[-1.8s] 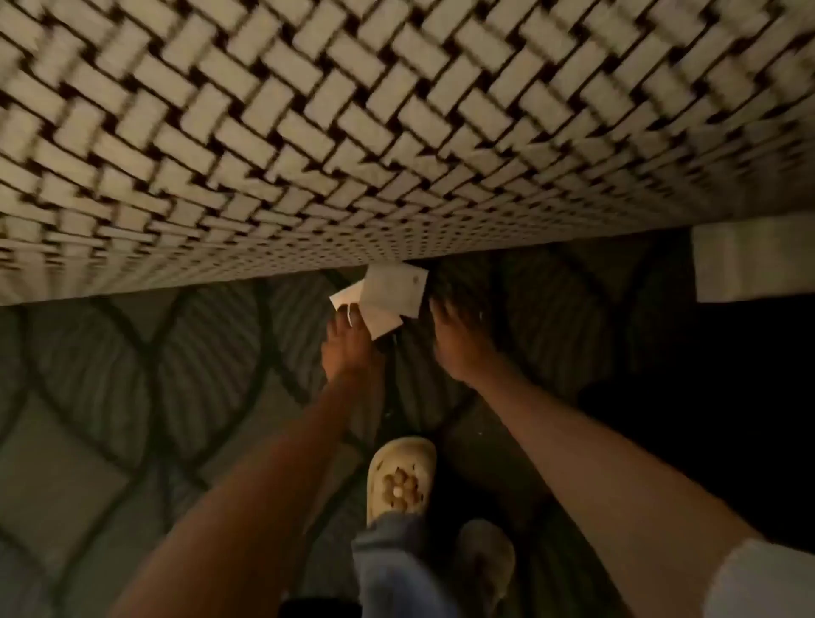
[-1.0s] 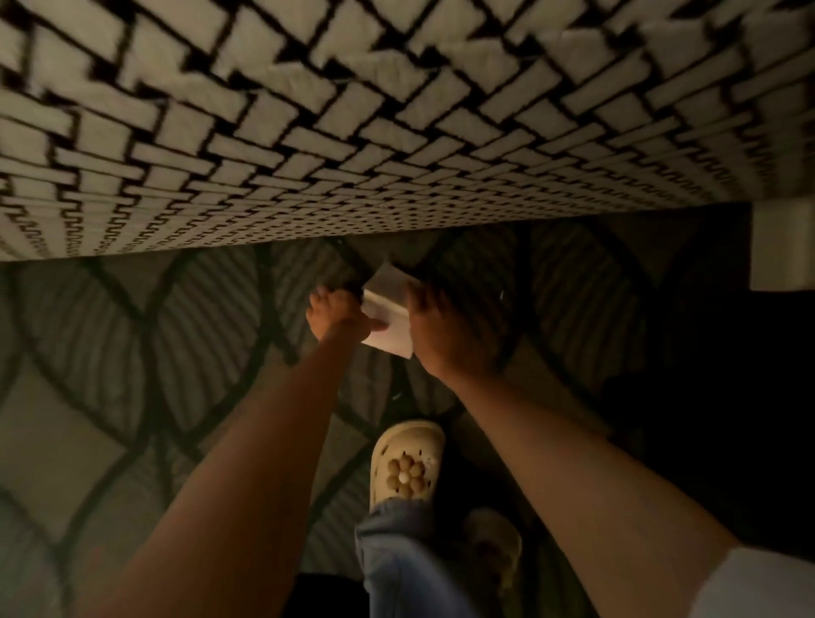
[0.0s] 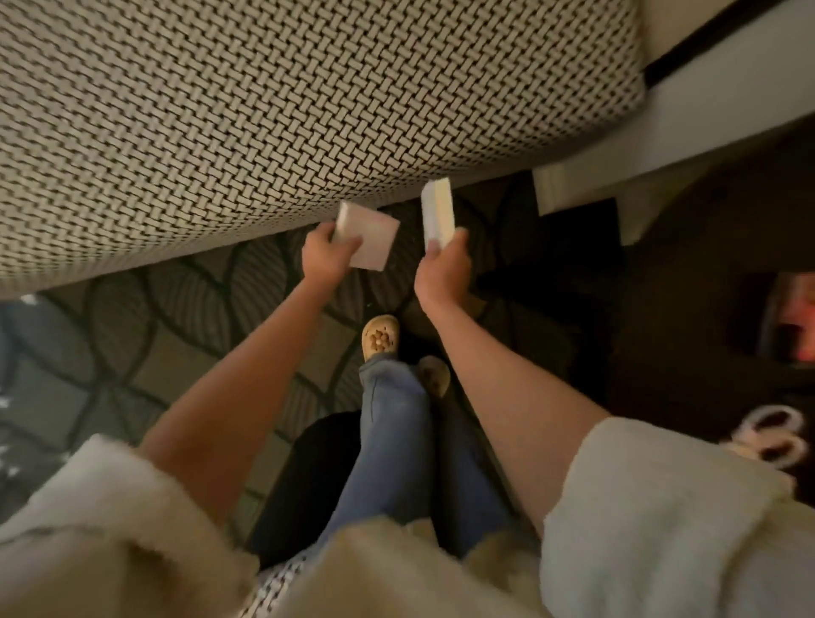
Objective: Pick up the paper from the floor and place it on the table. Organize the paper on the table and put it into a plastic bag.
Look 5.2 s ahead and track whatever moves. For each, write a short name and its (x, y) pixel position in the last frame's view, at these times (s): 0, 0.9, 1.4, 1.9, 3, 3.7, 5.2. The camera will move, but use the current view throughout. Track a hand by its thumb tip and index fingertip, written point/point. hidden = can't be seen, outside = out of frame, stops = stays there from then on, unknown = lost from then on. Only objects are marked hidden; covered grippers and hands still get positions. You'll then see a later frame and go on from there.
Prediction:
pink-edged notepad: (365, 236) outside outside outside outside outside outside
white notepad with pale blue trim: (438, 214) outside outside outside outside outside outside
left hand: (357, 235)/(342, 227) outside outside outside outside outside outside
right hand: (438, 239)/(450, 230) outside outside outside outside outside outside

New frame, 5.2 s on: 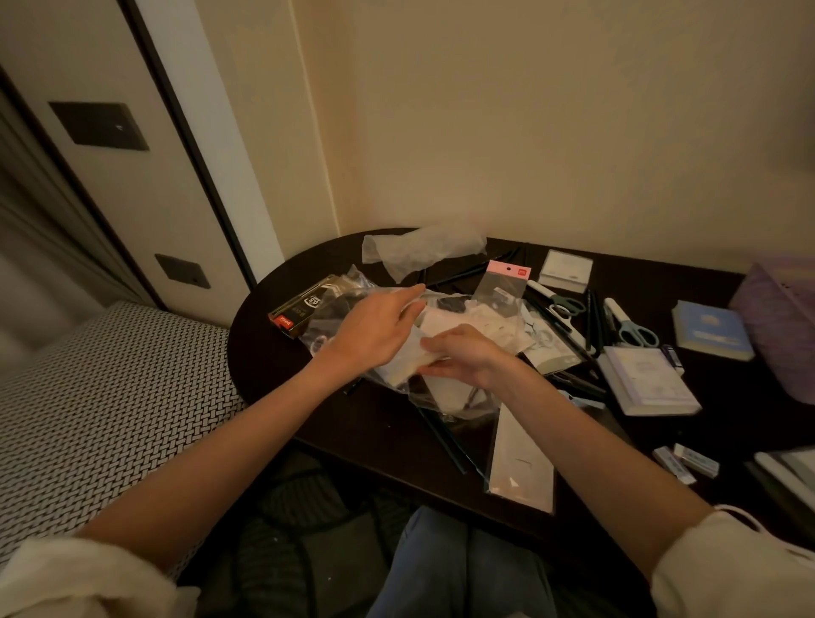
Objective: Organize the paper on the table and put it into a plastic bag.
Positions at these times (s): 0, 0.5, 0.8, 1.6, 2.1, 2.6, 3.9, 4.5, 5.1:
pink-edged notepad: (451, 329) (451, 329) (451, 329) (443, 328) (512, 297) (458, 358) (355, 349) (355, 356) (355, 336)
white notepad with pale blue trim: (402, 358) (385, 354) (377, 358) (377, 358) (377, 358) (377, 358) (377, 358) (349, 375) (355, 360)
large clear plastic bag: (410, 350) (402, 355) (402, 352) (390, 354) (396, 351) (392, 353) (384, 366) (386, 381) (386, 357)
left hand: (423, 296)/(427, 276) (403, 291)/(406, 274) (398, 298)/(402, 280) (391, 298)/(395, 280) (403, 298)/(403, 281) (404, 306)/(403, 287) (307, 319)/(309, 298) (309, 322)/(309, 303) (308, 312)/(318, 340)
right hand: (417, 345)/(413, 343) (408, 357)/(397, 335) (516, 303)/(499, 304) (446, 353)/(455, 307) (533, 295)/(492, 281) (451, 361)/(440, 351) (361, 362)/(373, 325) (353, 376)/(382, 329) (376, 337)/(376, 326)

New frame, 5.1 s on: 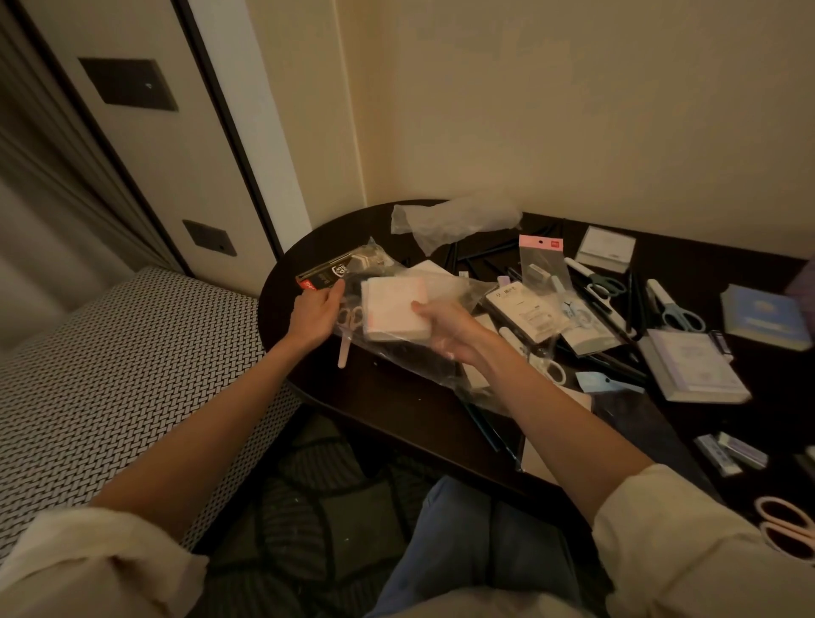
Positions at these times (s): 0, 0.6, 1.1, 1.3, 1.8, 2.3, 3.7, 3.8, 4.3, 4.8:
pink-edged notepad: (395, 306) (375, 317) (374, 327) (376, 329) (384, 343) stops
white notepad with pale blue trim: (388, 331) (369, 343) (367, 352) (370, 355) hidden hidden hidden hidden hidden hidden
large clear plastic bag: (414, 331) (419, 343) (424, 355) (427, 352) (434, 352) (435, 361) (427, 354) (431, 356) (440, 363) (431, 360)
white notepad stack with blue stripe: (430, 275) (430, 275) (430, 275) (430, 275) (430, 275) (430, 275) (434, 254) (448, 234) (533, 328) (498, 366)
left hand: (341, 281)/(350, 311) (342, 282)/(347, 295) (347, 289)/(353, 310) (345, 288)/(355, 307) (363, 293)/(351, 277) (444, 331)/(449, 321) (397, 312)/(403, 302) (398, 313)/(404, 303) (489, 386)/(449, 363) (464, 363)/(449, 375)
right hand: (409, 309)/(409, 299) (386, 322)/(383, 326) (394, 327)/(390, 326) (399, 343)/(384, 327) (487, 327)/(472, 325) (553, 290)/(542, 282) (438, 250)/(456, 241) (456, 231)/(469, 231) (544, 329)/(524, 308) (506, 365)/(494, 347)

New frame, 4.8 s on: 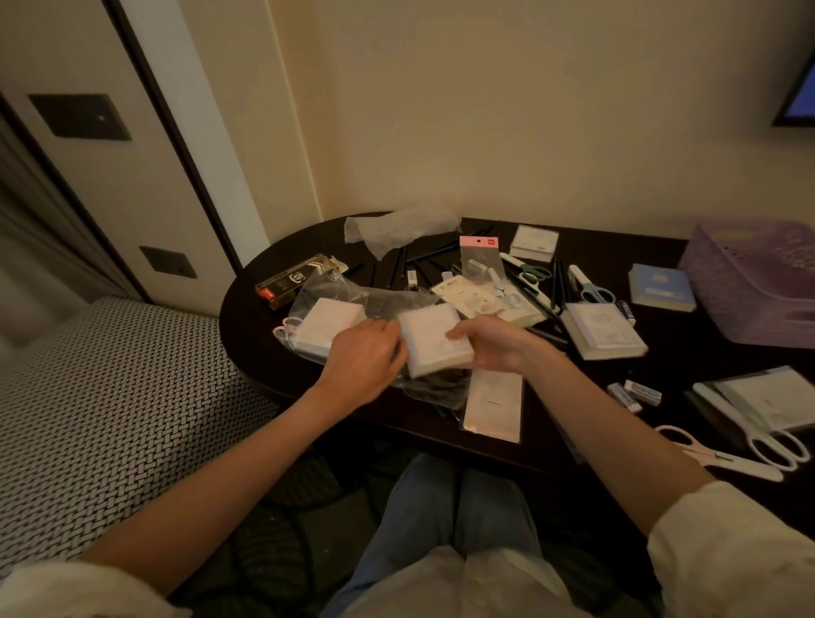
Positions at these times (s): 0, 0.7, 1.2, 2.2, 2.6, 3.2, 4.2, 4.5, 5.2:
white notepad stack with blue stripe: (436, 339) (354, 309) (331, 315) (321, 319) stops
pale lavender notepad stack: (604, 330) (604, 330) (604, 330) (604, 330) (604, 330) (591, 324) (464, 339) (441, 372) (384, 339)
left hand: (405, 337)/(392, 349) (391, 325)/(386, 326) (383, 322)/(380, 327) (403, 312)/(390, 324) (435, 306)/(430, 291) (433, 321)/(436, 295) (404, 351)/(380, 339) (387, 359)/(374, 362) (386, 371)/(371, 373)
right hand: (442, 338)/(434, 327) (369, 323)/(355, 321) (356, 326)/(349, 321) (474, 302)/(467, 299) (558, 303)/(567, 291) (563, 333)/(609, 298) (469, 330)/(457, 343) (446, 343)/(455, 340) (395, 350)/(389, 341)

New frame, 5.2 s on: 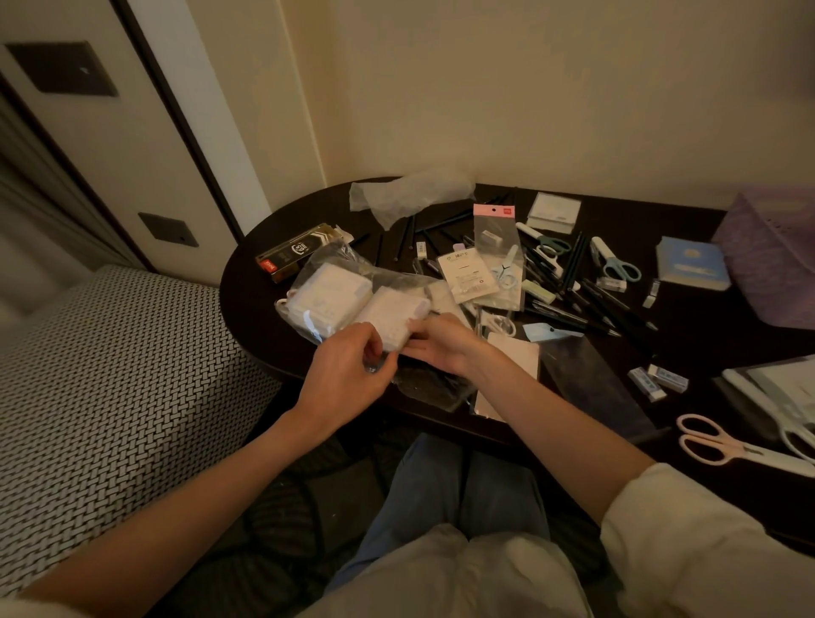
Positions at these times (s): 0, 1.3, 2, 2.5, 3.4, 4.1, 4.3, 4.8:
white notepad stack: (554, 213) (554, 213) (563, 209) (562, 212) (532, 203) (496, 279) (513, 302) (484, 378)
blue notepad: (693, 264) (693, 264) (661, 246) (657, 239) (612, 166) (526, 250) (538, 266) (492, 341)
left hand: (394, 353)/(378, 356) (541, 238)/(539, 221) (574, 217)/(546, 197) (577, 223)/(538, 192) (517, 199)/(518, 197) (468, 262)/(483, 259) (446, 271)/(450, 265) (409, 324)/(393, 318)
right hand: (403, 329)/(397, 319) (648, 243)/(648, 244) (634, 256)/(682, 245) (625, 256)/(707, 235) (620, 169)/(620, 175) (527, 247)/(524, 250) (535, 258)/(535, 263) (487, 328)/(490, 329)

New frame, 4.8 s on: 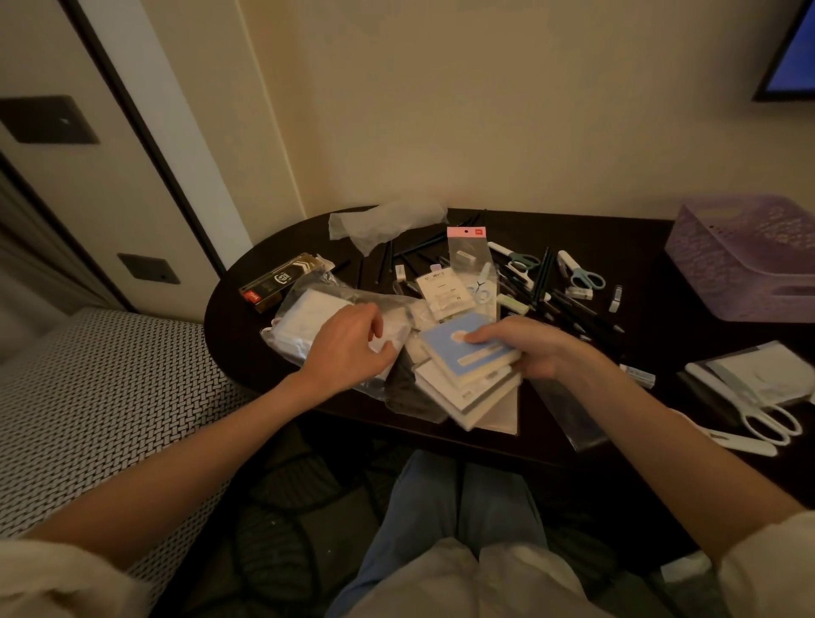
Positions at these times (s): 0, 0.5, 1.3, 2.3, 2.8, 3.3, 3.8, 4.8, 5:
white notepad stack: (466, 387) (412, 359) (368, 362) (352, 364) hidden hidden hidden (367, 372) (365, 376)
blue notepad: (467, 348) (426, 326) (378, 322) (355, 326) (347, 339) (353, 335) (353, 335) (335, 354) (331, 357)
left hand: (391, 341)/(376, 336) (385, 339)/(378, 345) (293, 306)/(281, 295) (295, 306)/(283, 295) (306, 314)/(284, 294) (393, 363)/(395, 323) (445, 437)/(424, 364) (346, 408)/(349, 401) (337, 413)/(339, 408)
right hand: (465, 339)/(469, 340) (424, 322)/(423, 320) (387, 320)/(394, 316) (380, 321)/(389, 310) (389, 320)/(387, 334) (458, 306)/(449, 300) (455, 309)/(456, 295) (454, 316)/(420, 292) (444, 362)/(391, 324)

